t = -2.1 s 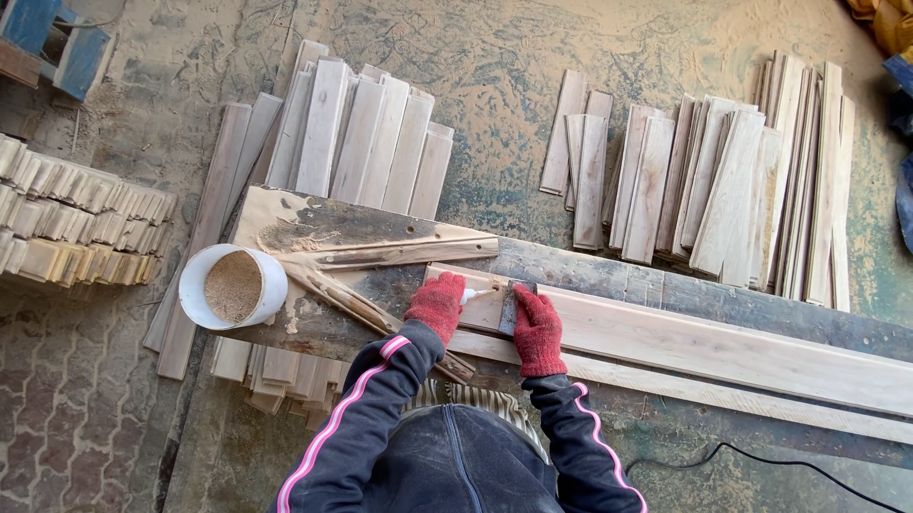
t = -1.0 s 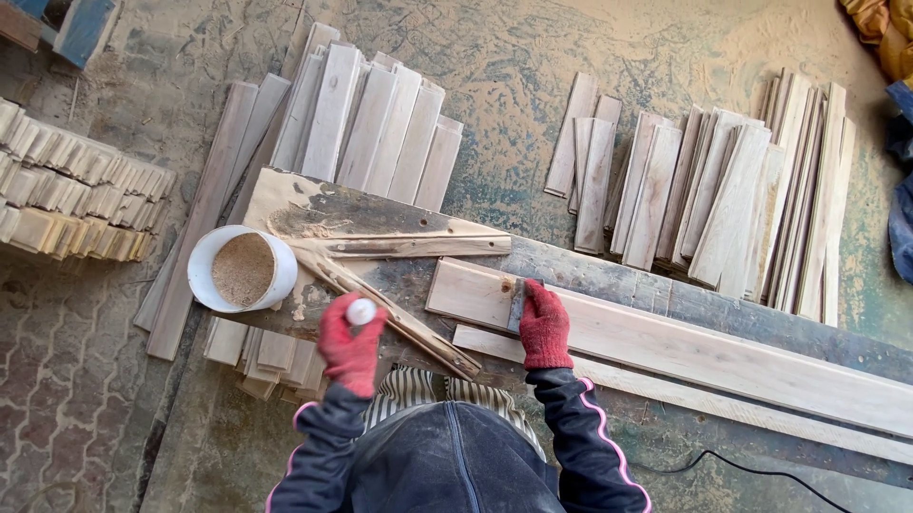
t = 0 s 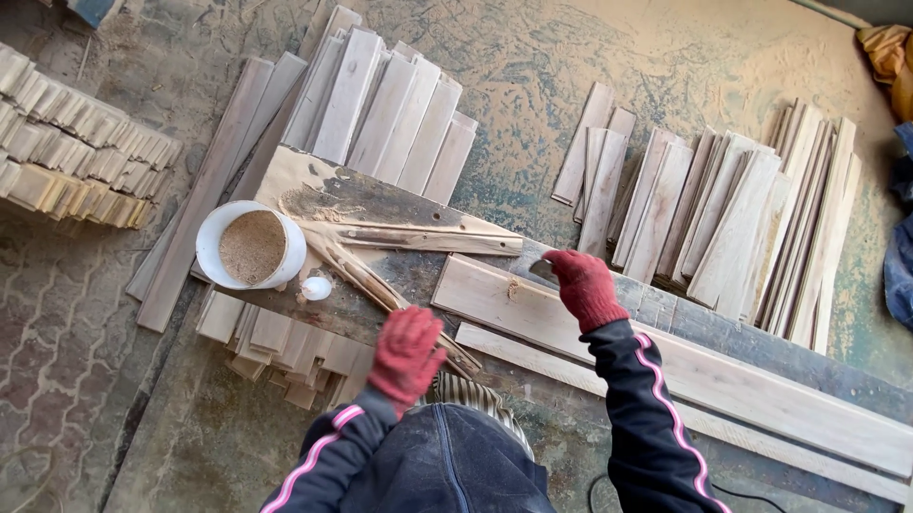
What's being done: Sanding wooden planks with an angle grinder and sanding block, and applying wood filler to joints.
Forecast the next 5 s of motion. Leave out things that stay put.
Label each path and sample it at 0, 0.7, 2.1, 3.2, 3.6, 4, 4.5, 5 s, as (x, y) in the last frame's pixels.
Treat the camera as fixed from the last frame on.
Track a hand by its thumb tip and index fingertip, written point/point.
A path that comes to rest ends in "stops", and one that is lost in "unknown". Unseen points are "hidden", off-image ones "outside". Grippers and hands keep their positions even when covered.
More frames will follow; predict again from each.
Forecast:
gray sanding block: (534, 265) (518, 276) (525, 294) (523, 299) (536, 299) (535, 294) (524, 296) (524, 295)
left hand: (446, 345)/(437, 319) (472, 358)/(461, 312) (478, 358)/(477, 308) stops
right hand: (549, 266)/(543, 259) (538, 266)/(516, 265) (516, 291)/(518, 284) (518, 291)/(520, 286) (524, 294)/(527, 289) (522, 292)/(528, 285) (515, 292)/(518, 289) (515, 292)/(515, 292)

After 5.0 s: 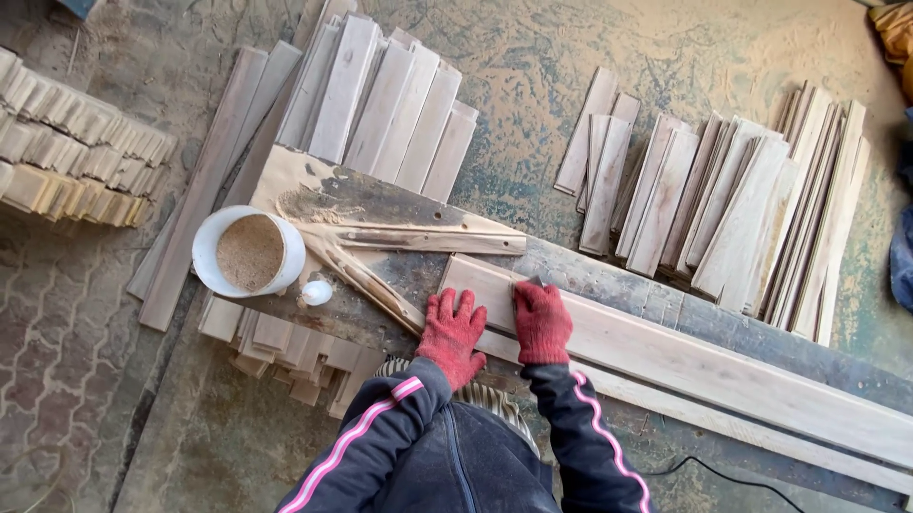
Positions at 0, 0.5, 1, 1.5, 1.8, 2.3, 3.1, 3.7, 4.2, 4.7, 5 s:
gray sanding block: (526, 294) (525, 281) (528, 293) (525, 290) (524, 287) (525, 280) (529, 289) (529, 301) (530, 285) (519, 297) (509, 299)

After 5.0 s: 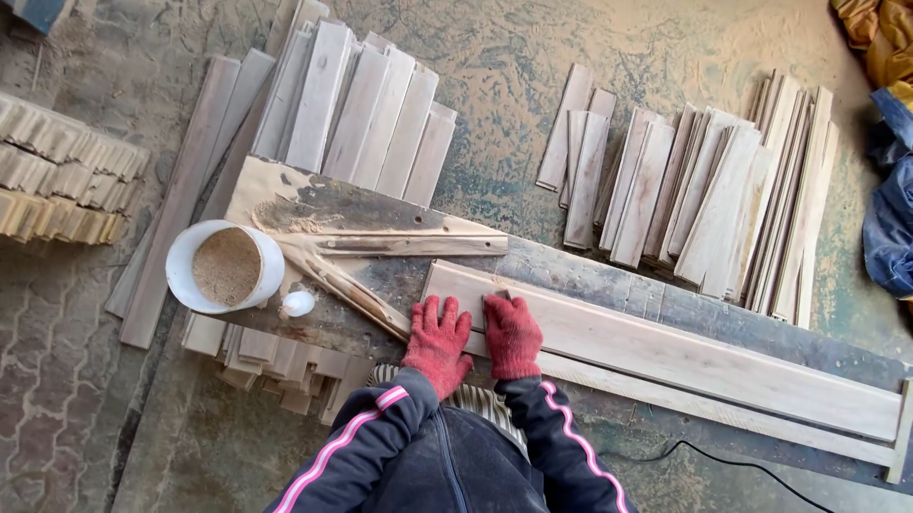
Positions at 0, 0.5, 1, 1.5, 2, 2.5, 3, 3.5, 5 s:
gray sanding block: (496, 304) (512, 287) (512, 287) (505, 303) (505, 279) (530, 312) (516, 284) (513, 287) (516, 321)
right hand: (490, 302)/(492, 307) (502, 290)/(505, 294) (505, 292)/(509, 300) (500, 298)/(502, 305) (499, 283)/(500, 289) (521, 302)/(526, 304) (508, 288)/(512, 292) (506, 290)/(509, 297) (509, 309)/(511, 310)

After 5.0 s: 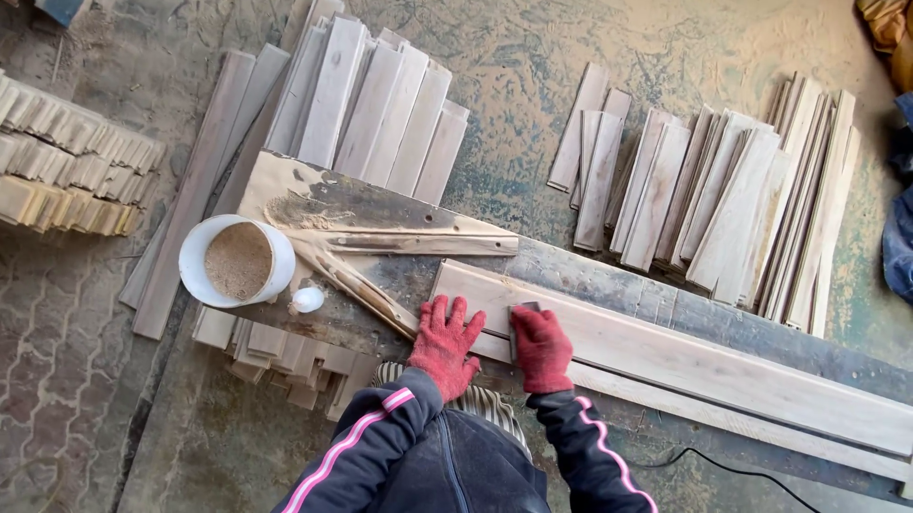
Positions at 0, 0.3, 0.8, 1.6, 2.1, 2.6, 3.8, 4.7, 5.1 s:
gray sanding block: (521, 322) (515, 299) (520, 289) (508, 274) (515, 286) (532, 299) (513, 291) (553, 316) (527, 304)
right hand: (514, 310)/(516, 311) (507, 294)/(511, 298) (512, 294)/(518, 294) (521, 270)/(513, 277) (529, 286)/(521, 291) (522, 289)/(536, 291) (507, 280)/(528, 295) (546, 298)/(562, 304) (518, 293)/(539, 300)

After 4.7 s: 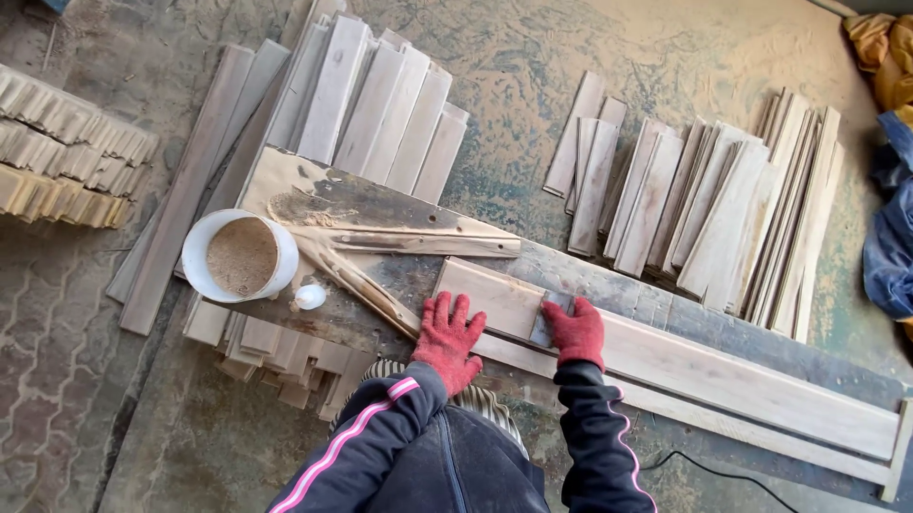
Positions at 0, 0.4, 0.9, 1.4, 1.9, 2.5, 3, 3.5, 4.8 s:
gray sanding block: (551, 316) (526, 303) (519, 298) (531, 260) (507, 274) (513, 279) (537, 297) (519, 292) (524, 303)
right hand: (545, 298)/(560, 305) (518, 292)/(538, 300) (512, 287)/(532, 297) (527, 266)/(534, 259) (519, 271)/(514, 273) (524, 279)/(520, 281) (529, 285)/(538, 283) (514, 280)/(531, 284) (519, 293)/(537, 296)

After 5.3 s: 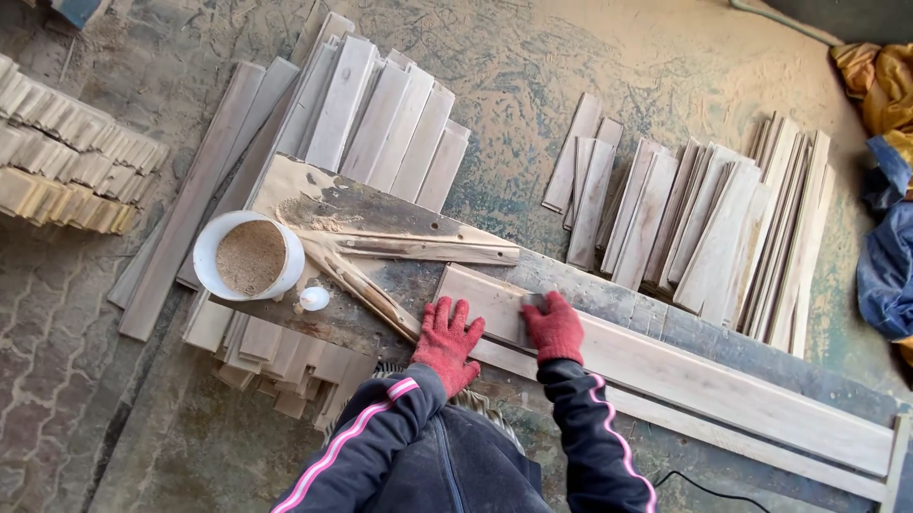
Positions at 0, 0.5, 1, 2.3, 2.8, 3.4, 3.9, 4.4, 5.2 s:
gray sanding block: (532, 311) (524, 284) (535, 288) (524, 301) (517, 271) (509, 285) (522, 296) (513, 297) (523, 298)
left hand: (475, 368)/(478, 322) (477, 367)/(478, 322) (476, 366)/(477, 320) (478, 368)/(479, 323) (481, 368)/(480, 322) (479, 366)/(479, 321) (478, 366)/(479, 321) (478, 369)/(478, 321) (338, 290)/(296, 283)
right hand: (521, 305)/(538, 308) (516, 288)/(529, 293) (525, 279)/(541, 285) (522, 297)/(537, 302) (518, 277)/(518, 270) (517, 288)/(517, 288) (516, 291)/(524, 285) (504, 292)/(520, 296) (517, 293)/(528, 293)

